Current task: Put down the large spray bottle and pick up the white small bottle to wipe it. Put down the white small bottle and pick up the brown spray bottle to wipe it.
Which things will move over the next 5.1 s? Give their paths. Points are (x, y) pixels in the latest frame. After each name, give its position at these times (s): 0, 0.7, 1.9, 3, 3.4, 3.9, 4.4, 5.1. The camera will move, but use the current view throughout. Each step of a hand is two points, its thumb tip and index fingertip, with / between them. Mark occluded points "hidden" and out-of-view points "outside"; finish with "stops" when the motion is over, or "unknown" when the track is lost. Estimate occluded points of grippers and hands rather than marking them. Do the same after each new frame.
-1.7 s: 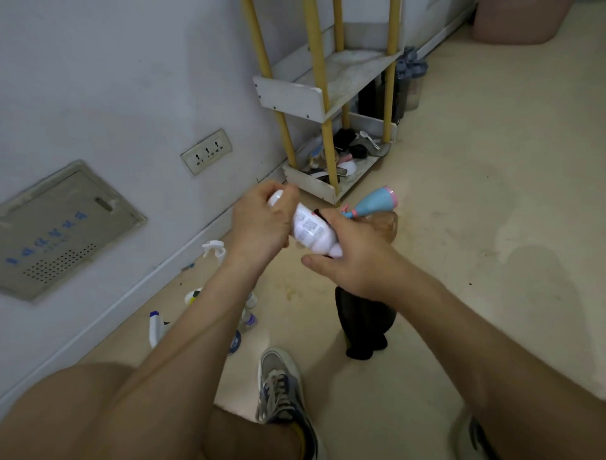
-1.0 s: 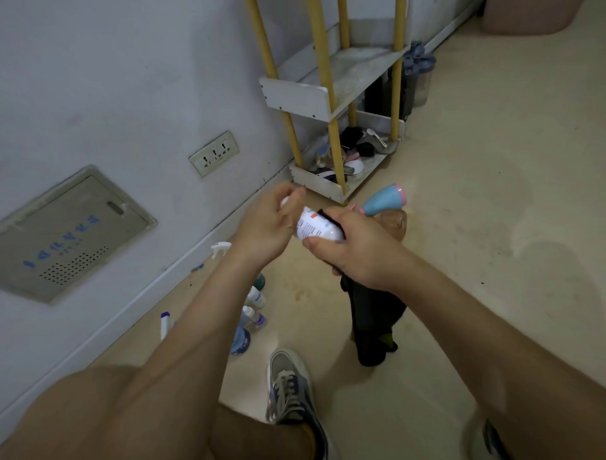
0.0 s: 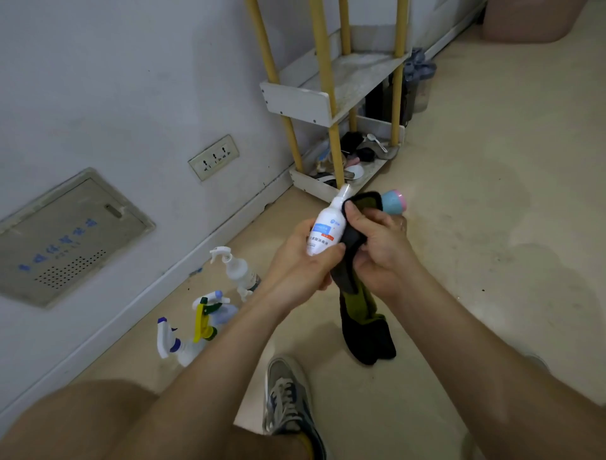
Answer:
small white bottle: (328, 228) (338, 251) (342, 239) (367, 245) (361, 244) (338, 234) (287, 289) (279, 313)
green and black cloth: (360, 294) (365, 311) (371, 300) (379, 287) (387, 307) (358, 306) (343, 313) (342, 307)
left hand: (342, 244)/(333, 226) (324, 231)/(330, 245) (329, 241)/(322, 247) (361, 259)/(352, 241) (339, 215)/(341, 235) (330, 238)/(329, 252) (280, 279)/(279, 278) (266, 314)/(269, 300)
right hand: (341, 204)/(340, 209) (348, 206)/(343, 221) (356, 202)/(350, 218) (382, 210)/(377, 210) (397, 224)/(389, 235) (346, 254)/(339, 250) (335, 272)/(323, 275) (354, 284)/(344, 285)

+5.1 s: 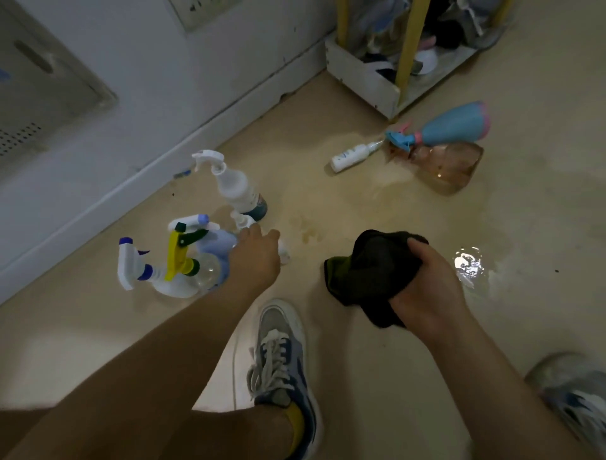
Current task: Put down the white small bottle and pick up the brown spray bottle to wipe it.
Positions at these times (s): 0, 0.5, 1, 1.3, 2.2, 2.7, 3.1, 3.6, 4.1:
green and black cloth: (374, 273) (424, 239) (426, 233) (421, 235) (475, 254) (561, 307) outside (592, 392) (593, 309)
brown translucent spray bottle: (442, 164) (442, 164) (448, 163) (434, 182) (453, 229) (531, 261) (604, 261) (504, 270) (431, 152)
left hand: (266, 254)/(271, 235) (372, 210)/(384, 214) (432, 170)/(448, 153) (435, 194)/(423, 178) (465, 265)/(441, 251) (549, 328)/(509, 280) outside/(582, 261) outside/(578, 167) (501, 86)/outside
right hand: (401, 247)/(382, 242) (481, 201)/(475, 186) (495, 202)/(514, 169) (475, 177)/(498, 166) (503, 166)/(491, 183) outside outside (555, 300)/(553, 194) outside

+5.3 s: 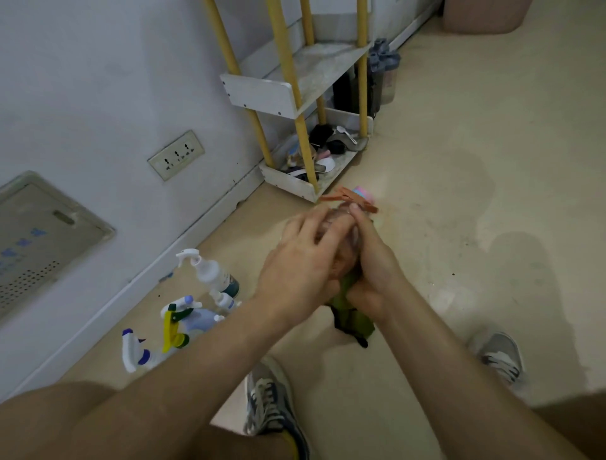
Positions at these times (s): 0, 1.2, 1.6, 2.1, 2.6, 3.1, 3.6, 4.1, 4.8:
green and black cloth: (350, 308) (369, 302) (371, 297) (368, 267) (338, 266) (340, 220) (357, 242) (336, 233) (303, 256)
brown translucent spray bottle: (341, 237) (343, 256) (348, 254) (355, 291) (350, 295) (342, 298) (358, 311) (339, 306) (308, 242)
left hand: (338, 283)/(354, 217) (362, 276)/(330, 260) (364, 285)/(329, 254) (348, 264)/(336, 254) (330, 224)/(332, 235) (327, 254)/(330, 267) (342, 253)/(344, 262) (311, 232)/(316, 248) (305, 207)/(301, 214)
right hand: (347, 209)/(325, 223) (342, 220)/(368, 194) (370, 207)/(360, 217) (342, 247)/(348, 241) (320, 263)/(322, 256) (332, 215)/(350, 182) (368, 198)/(355, 235) (328, 223)/(335, 237) (288, 260)/(296, 242)

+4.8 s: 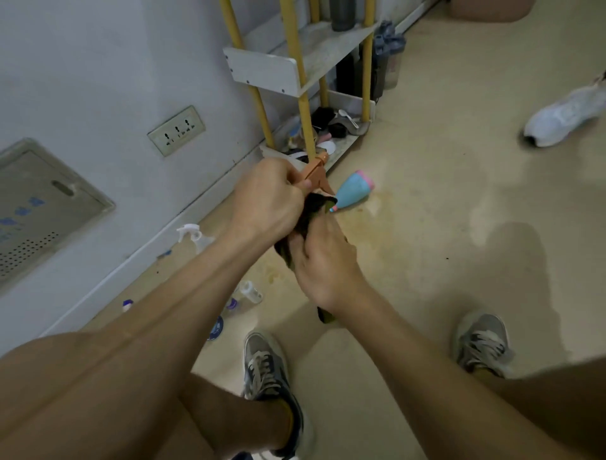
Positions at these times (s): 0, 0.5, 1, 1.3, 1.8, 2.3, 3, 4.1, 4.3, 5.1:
green and black cloth: (305, 228) (343, 266) (335, 303) (347, 291) (333, 273) (341, 293) (327, 271) (336, 287) (323, 292) (347, 288)
brown translucent spray bottle: (311, 213) (320, 252) (310, 230) (331, 228) (365, 214) (356, 217) (378, 185) (384, 196) (393, 199) (330, 182)
left hand: (310, 178)/(305, 186) (317, 182)/(324, 190) (259, 143)/(271, 149) (296, 174)/(301, 175) (345, 231)/(335, 234) (347, 244)/(337, 258) (324, 240)/(323, 249) (349, 198)/(331, 222) (331, 213)/(336, 231) (353, 209)/(338, 233)
right hand: (291, 230)/(299, 214) (310, 210)/(301, 220) (339, 224)/(312, 238) (375, 214)/(344, 225) (354, 202)/(333, 218) (343, 218)/(330, 234) (360, 204)/(351, 209) (351, 217)/(348, 222) (348, 225)/(353, 232) (345, 207)/(331, 220)

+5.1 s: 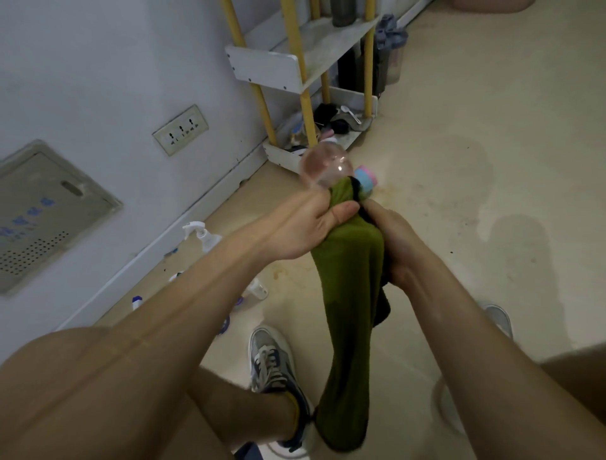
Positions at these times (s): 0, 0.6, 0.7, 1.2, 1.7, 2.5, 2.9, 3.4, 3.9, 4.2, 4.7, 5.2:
green and black cloth: (350, 280) (353, 245) (351, 252) (338, 281) (344, 276) (365, 239) (334, 238) (359, 256) (343, 266) (340, 246) (340, 262) (347, 245)
brown translucent spray bottle: (331, 175) (379, 186) (361, 192) (337, 211) (359, 204) (321, 192) (322, 204) (346, 246) (337, 252) (326, 243) (337, 197) (353, 190)
left hand: (355, 201)/(340, 225) (349, 189)/(350, 202) (366, 178)/(369, 187) (329, 178)/(330, 203) (363, 197)/(354, 196) (305, 125)/(320, 134) (301, 122)/(314, 131) (339, 164)/(326, 176) (348, 170)/(310, 183) (334, 136)/(304, 178) (294, 129)/(300, 157) (338, 207)/(337, 208)
right hand: (347, 200)/(334, 214) (369, 191)/(359, 204) (353, 186)/(332, 205) (328, 213)/(314, 226) (353, 203)/(336, 214) (300, 213)/(323, 197) (294, 237)/(324, 202) (330, 247)/(328, 229) (309, 224)/(323, 191) (304, 232)/(328, 204) (380, 186)/(353, 196) (344, 180)/(325, 208)

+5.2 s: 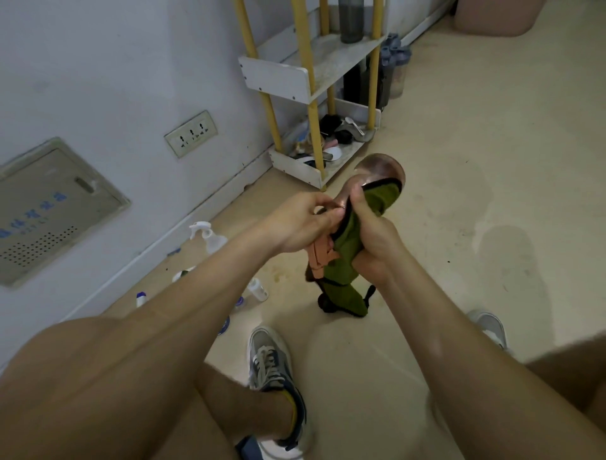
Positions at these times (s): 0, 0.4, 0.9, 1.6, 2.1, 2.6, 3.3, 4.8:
green and black cloth: (350, 247) (341, 262) (358, 254) (357, 275) (332, 246) (349, 250) (345, 276) (322, 282)
brown translucent spray bottle: (358, 194) (329, 199) (305, 193) (334, 251) (319, 188) (336, 185) (343, 214) (244, 244)
left hand: (343, 209)/(342, 211) (313, 192)/(313, 186) (291, 187)/(302, 177) (362, 203)/(344, 242) (320, 154)/(319, 194) (276, 142)/(294, 162) (334, 207)/(333, 203) (240, 228)/(233, 218)
right hand: (350, 185)/(330, 211) (331, 207)/(332, 235) (387, 210)/(372, 216) (367, 189)/(350, 208) (336, 202)/(325, 217) (391, 193)/(353, 204) (375, 211)/(361, 216) (320, 264)/(328, 259)

